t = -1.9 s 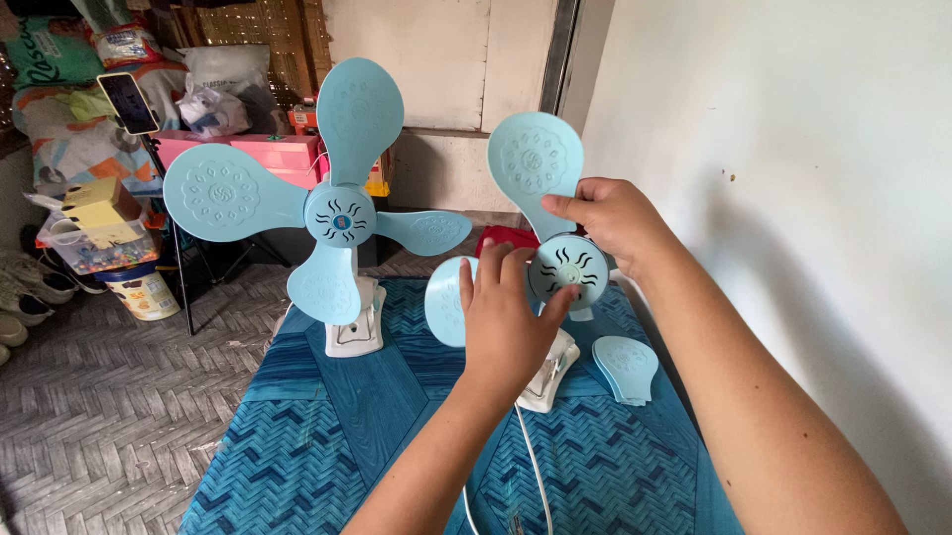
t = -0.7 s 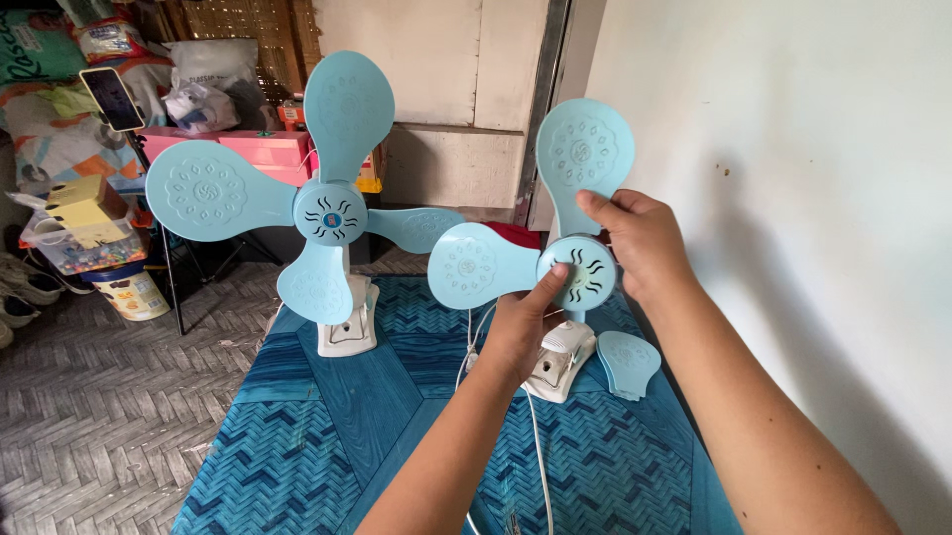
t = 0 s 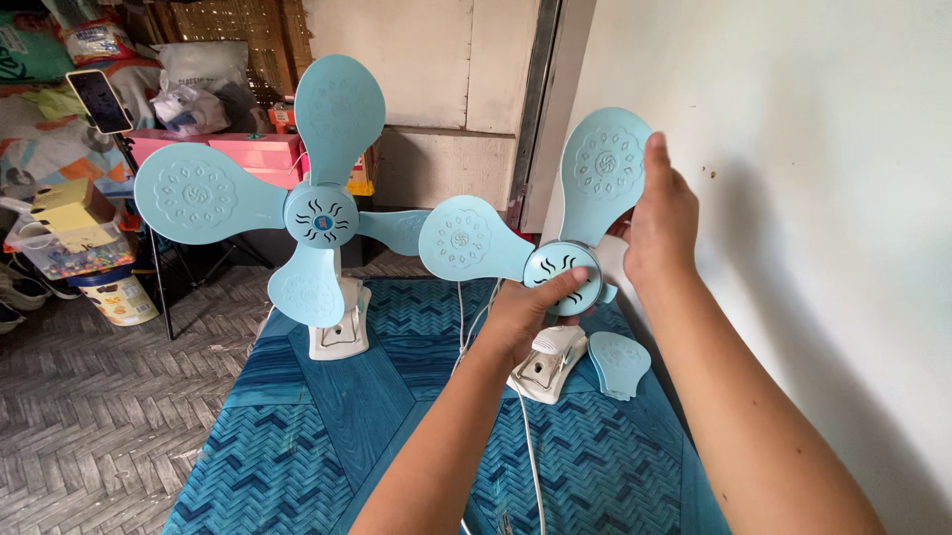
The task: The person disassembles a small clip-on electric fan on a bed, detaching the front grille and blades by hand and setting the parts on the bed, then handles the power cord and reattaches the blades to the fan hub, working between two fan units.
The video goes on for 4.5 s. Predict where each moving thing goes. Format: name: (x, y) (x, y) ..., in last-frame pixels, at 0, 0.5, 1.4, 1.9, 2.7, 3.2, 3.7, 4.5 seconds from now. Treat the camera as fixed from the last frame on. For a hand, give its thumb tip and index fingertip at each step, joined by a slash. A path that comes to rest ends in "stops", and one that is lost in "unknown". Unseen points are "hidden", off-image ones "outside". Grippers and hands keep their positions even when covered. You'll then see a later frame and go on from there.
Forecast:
clip fan with green-centered hub: (559, 300) (563, 304) (567, 320) (560, 317) (556, 317) (556, 316) (553, 304) (542, 302)
light blue fan blade: (602, 171) (611, 172) (670, 142) (658, 289) (611, 367) stops
light blue fan blade: (469, 242) (471, 238) (472, 273) (463, 254) (458, 256) (474, 232) (505, 188) (532, 171)
left hand: (584, 273)/(578, 269) (600, 285)/(580, 272) (624, 304)/(585, 282) (601, 318)/(571, 319) (590, 313)/(552, 288) (586, 313)/(546, 282) (576, 301)/(549, 279) (533, 273)/(534, 268)
right hand: (661, 142)/(629, 163) (665, 113)/(642, 181) (737, 84)/(734, 128) (667, 245)/(687, 268) (630, 291)/(638, 299) (522, 222)/(510, 231) (535, 207)/(537, 207) (550, 193)/(553, 200)

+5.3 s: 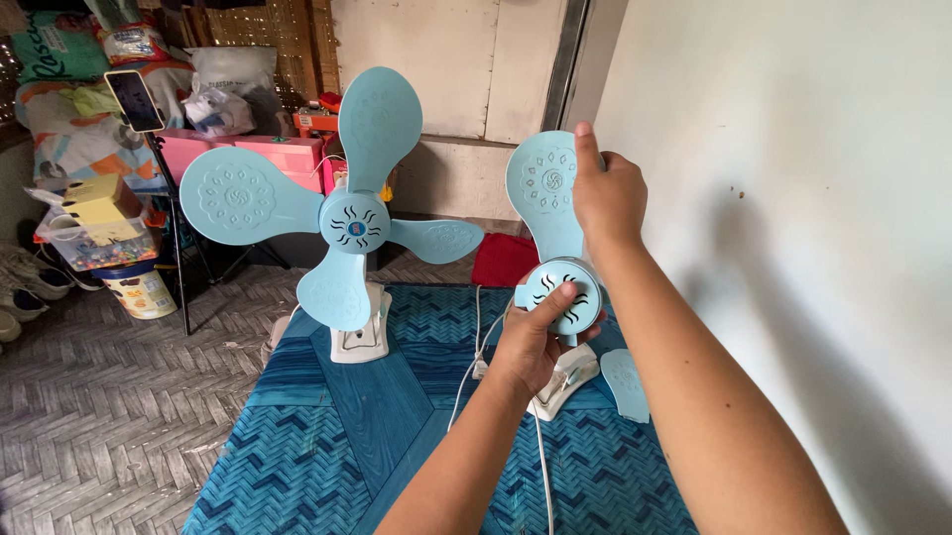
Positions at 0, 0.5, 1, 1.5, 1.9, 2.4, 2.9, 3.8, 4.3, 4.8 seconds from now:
clip fan with green-centered hub: (562, 315) (576, 306) (575, 297) (571, 292) (567, 292) (552, 320) (559, 351) (551, 356) (555, 358) (608, 293)
light blue fan blade: (549, 189) (568, 186) (567, 179) (556, 177) (552, 172) (743, 178) (656, 352) (635, 380) stops
left hand: (570, 285)/(564, 274) (595, 280)/(593, 282) (596, 267)/(597, 275) (592, 263)/(590, 270) (591, 255)/(583, 259) (579, 294)/(560, 279) (584, 326)/(550, 306) (468, 298)/(502, 315) (468, 298)/(500, 319) (462, 301)/(491, 323)
right hand: (580, 125)/(580, 190) (593, 127)/(600, 191) (593, 120)/(596, 182) (579, 117)/(589, 179) (575, 117)/(584, 176) (782, 126)/(784, 179) (668, 302)/(681, 318) (550, 373)/(562, 342) (531, 367)/(541, 333) (578, 293)/(583, 281)

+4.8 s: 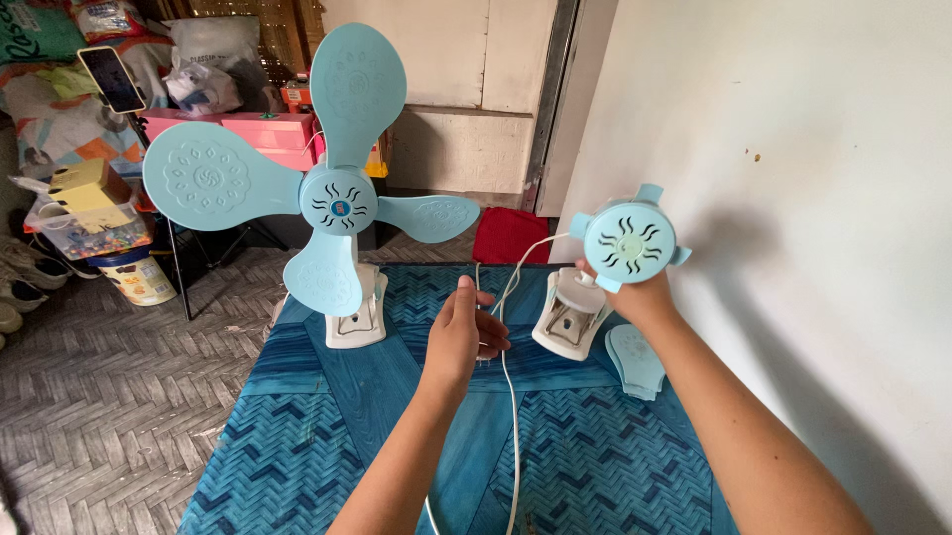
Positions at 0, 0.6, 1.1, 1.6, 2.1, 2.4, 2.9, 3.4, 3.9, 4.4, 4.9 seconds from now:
clip fan with green-centered hub: (613, 267) (647, 241) (648, 239) (634, 235) stops
clip fan with blue-centered hub: (338, 215) (338, 215) (338, 215) (338, 215) (338, 215) (338, 215) (338, 215) (338, 215) (363, 218) (381, 221) (403, 234)
light blue fan blade: (357, 89) (357, 89) (357, 89) (357, 89) (357, 89) (357, 89) (357, 89) (357, 89) (357, 89) (384, 98) (409, 101)
light blue fan blade: (431, 217) (431, 217) (431, 217) (431, 217) (431, 217) (431, 217) (431, 217) (431, 217) (431, 217) (446, 224) (480, 240)
left hand: (461, 280)/(492, 301) (456, 286)/(484, 307) (452, 287)/(481, 309) (444, 284)/(469, 304) (436, 276)/(462, 295) (432, 273)/(459, 292) (362, 261)/(370, 261) (315, 282)/(318, 275) (315, 276)/(323, 268) (331, 273)/(340, 266) (358, 267)/(363, 265)
right hand: (581, 267)/(586, 254) (617, 243)/(639, 217) (622, 245)/(638, 239) (611, 257)/(654, 234) (614, 243)/(670, 222) (606, 259)/(666, 236) (507, 283)/(524, 244) (430, 281)/(437, 264) (406, 259)/(411, 234) (395, 231)/(400, 219) (427, 245)/(425, 242)

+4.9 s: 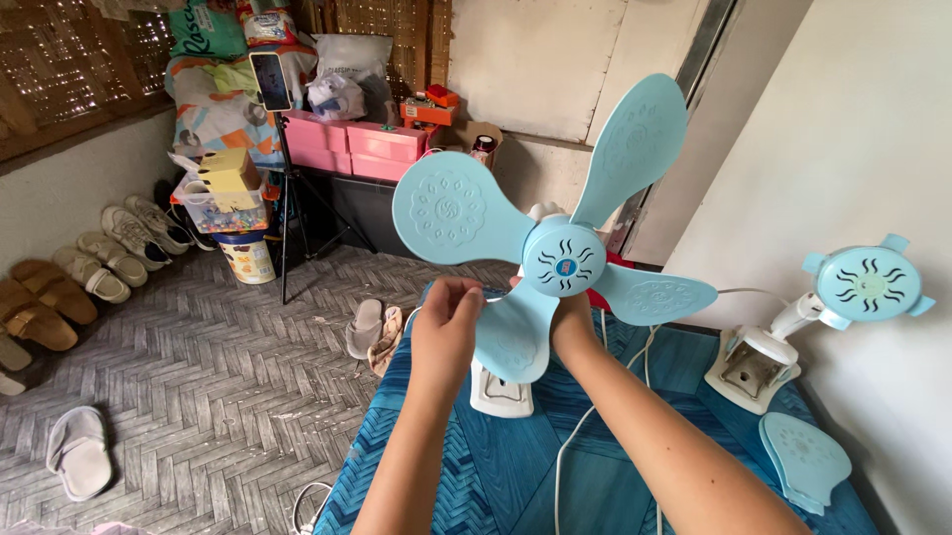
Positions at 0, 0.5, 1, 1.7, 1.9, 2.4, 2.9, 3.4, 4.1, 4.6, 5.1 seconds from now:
clip fan with blue-centered hub: (559, 272) (555, 293) (572, 300) (572, 303) (567, 301) (560, 288) (550, 282) (564, 280) (567, 265) hidden (620, 326)
light blue fan blade: (634, 146) (633, 169) (665, 174) (624, 169) (611, 166) (583, 166) (579, 158) (593, 159) (598, 151) (609, 161) (616, 167)
light blue fan blade: (656, 296) (656, 317) (696, 331) (657, 329) (731, 314) (710, 288) (700, 280) (704, 277) (609, 293) (636, 301) (654, 343)
left hand: (476, 289)/(478, 288) (543, 309)/(514, 286) (538, 304)/(502, 277) (556, 289)/(530, 253) (557, 292)/(530, 256) (580, 302)/(556, 259) (583, 297)/(556, 257) (589, 300)/(570, 274) (594, 304)/(555, 299) (602, 300)/(523, 226) (610, 297)/(576, 288)
right hand: (531, 275)/(528, 271) (543, 316)/(532, 299) (587, 349)/(579, 333) (704, 126)/(641, 138) (678, 110)/(610, 140) (662, 100)/(611, 164) (656, 92)/(612, 162) (659, 87)/(607, 155) (645, 86)/(597, 155) (663, 92)/(599, 144) (657, 105)/(604, 165)

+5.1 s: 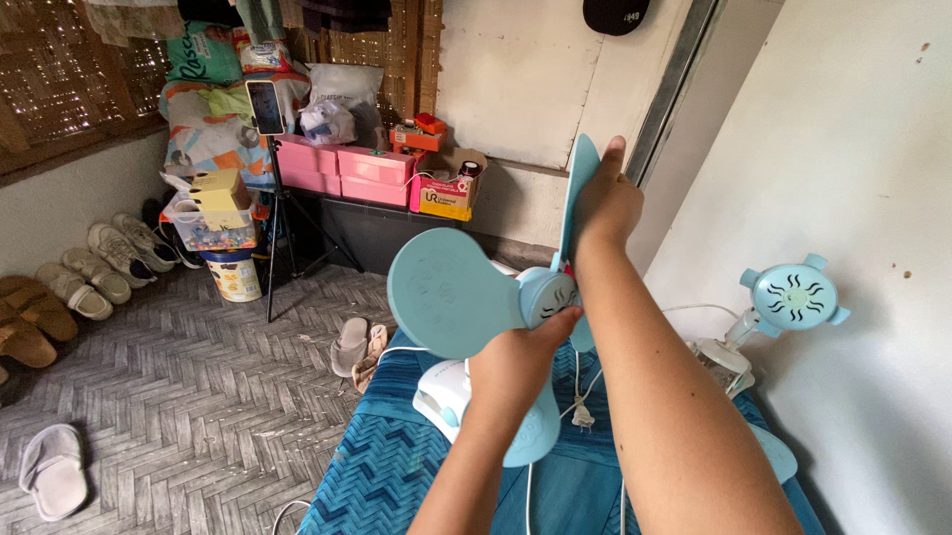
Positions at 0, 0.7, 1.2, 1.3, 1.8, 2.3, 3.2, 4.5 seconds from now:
clip fan with blue-centered hub: (538, 312) (508, 310) (503, 281) (502, 284) (517, 315) (509, 312) (507, 308) (520, 313)
light blue fan blade: (577, 193) (766, 126) (611, 316) (589, 342) (552, 407) stops
light blue fan blade: (582, 334) (592, 297) (595, 272) (594, 274) (624, 311) (620, 312) (628, 255) (598, 207)
left hand: (579, 311)/(549, 303) (536, 307)/(516, 291) (530, 274)/(509, 251) (525, 282)/(505, 262) (546, 313)/(515, 287) (536, 309)/(503, 296) (446, 260)/(410, 230) (552, 303)/(521, 279)
right hand: (622, 138)/(576, 191) (849, 56)/(791, 111) (640, 278)/(640, 307) (615, 302)/(619, 327) (563, 364)/(568, 376) (582, 347)/(572, 340) (615, 250)/(600, 252) (650, 168)/(599, 177)

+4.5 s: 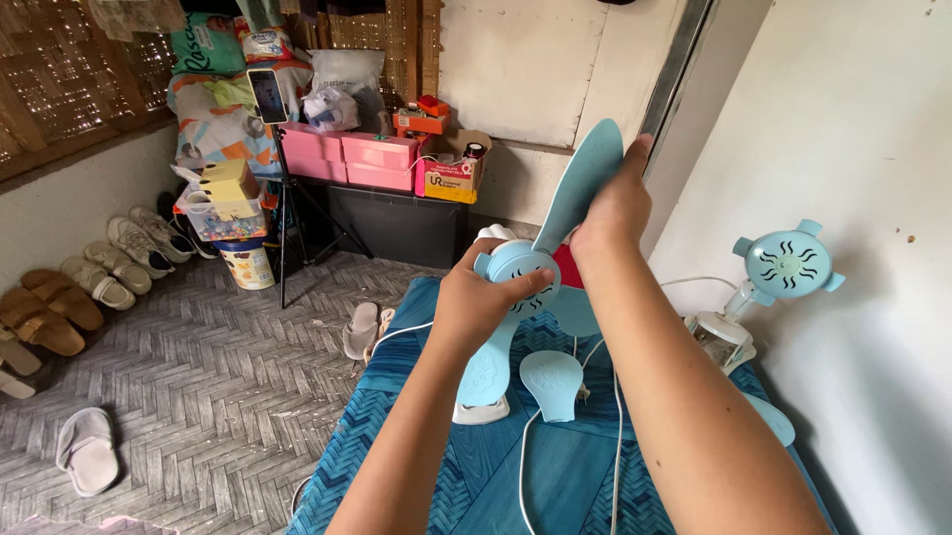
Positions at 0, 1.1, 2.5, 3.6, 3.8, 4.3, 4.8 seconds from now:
clip fan with blue-centered hub: (519, 291) (488, 296) (485, 302) (498, 303) (500, 304) (505, 286) (499, 289)
light blue fan blade: (583, 178) (743, 164) (551, 393) stops
left hand: (550, 280)/(520, 257) (518, 290)/(475, 262) (517, 296)/(458, 271) (514, 372)/(502, 344) (507, 345)/(457, 313) (510, 321)/(487, 276) (492, 327)/(483, 278)
right hand: (648, 141)/(598, 152) (838, 105)/(783, 142) (602, 312)/(604, 309) (522, 303)/(501, 235) (522, 302)/(508, 233) (522, 287)/(540, 238) (506, 292)/(535, 254)

